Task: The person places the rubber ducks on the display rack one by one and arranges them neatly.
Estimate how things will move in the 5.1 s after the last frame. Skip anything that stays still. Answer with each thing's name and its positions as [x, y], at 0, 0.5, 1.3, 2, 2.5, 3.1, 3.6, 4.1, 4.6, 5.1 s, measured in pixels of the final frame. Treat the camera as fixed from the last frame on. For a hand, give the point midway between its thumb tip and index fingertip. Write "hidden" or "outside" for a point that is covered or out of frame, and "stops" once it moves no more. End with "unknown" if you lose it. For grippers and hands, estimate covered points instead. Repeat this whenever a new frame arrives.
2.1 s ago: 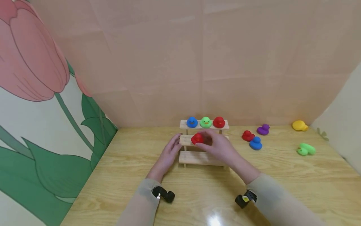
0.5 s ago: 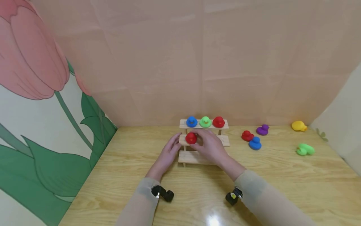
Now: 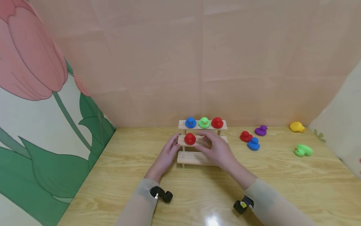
right hand: [203, 140] [236, 138] [261, 137] [257, 139] [258, 140] [261, 141] [258, 142] [260, 144] [259, 146] [258, 147]

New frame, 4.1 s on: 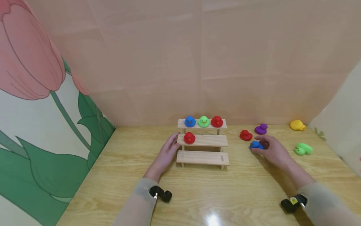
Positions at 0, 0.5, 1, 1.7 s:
blue rubber duck: [257, 146] [255, 146] [253, 146] [247, 142]
right hand: [260, 143] [259, 145] [258, 146] [252, 141]

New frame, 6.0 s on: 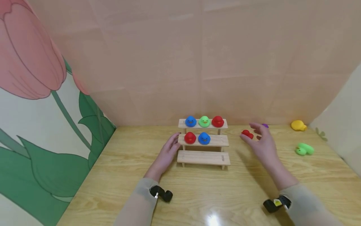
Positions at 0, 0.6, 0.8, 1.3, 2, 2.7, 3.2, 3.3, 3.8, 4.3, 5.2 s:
red rubber duck: [247, 134] [247, 134] [247, 134] [246, 134] [247, 133] [247, 135] [248, 136] [248, 136] [246, 136] [239, 137] [221, 138]
right hand: [253, 129] [254, 131] [255, 132] [252, 133] [252, 133] [251, 135] [252, 135] [252, 135] [251, 135] [244, 137] [228, 139]

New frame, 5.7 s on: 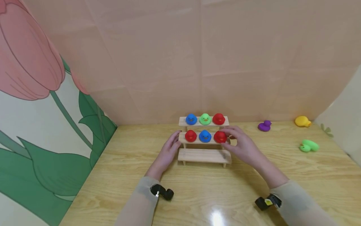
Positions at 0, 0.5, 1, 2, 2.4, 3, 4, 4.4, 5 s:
purple rubber duck: [265, 126] [265, 126] [265, 126] [265, 126] [265, 126] [265, 126] [266, 127] [266, 129] [262, 133]
right hand: [227, 139] [228, 139] [228, 137] [266, 132] [273, 127] [272, 120] [264, 126] [266, 128] [268, 133]

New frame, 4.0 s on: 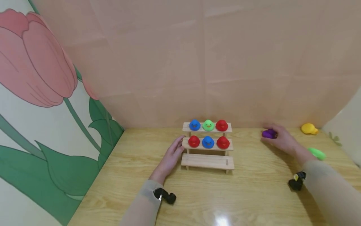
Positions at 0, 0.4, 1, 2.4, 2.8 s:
purple rubber duck: [269, 134] [269, 136] [264, 140] [261, 144] [252, 146]
right hand: [269, 132] [270, 134] [272, 139] [267, 144] [258, 148]

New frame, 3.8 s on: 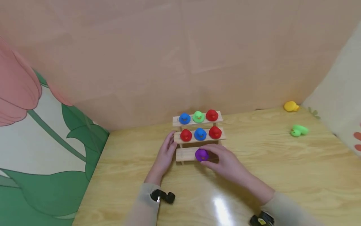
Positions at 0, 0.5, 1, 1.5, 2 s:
purple rubber duck: [202, 155] [191, 152] stops
right hand: [207, 155] [196, 153] stops

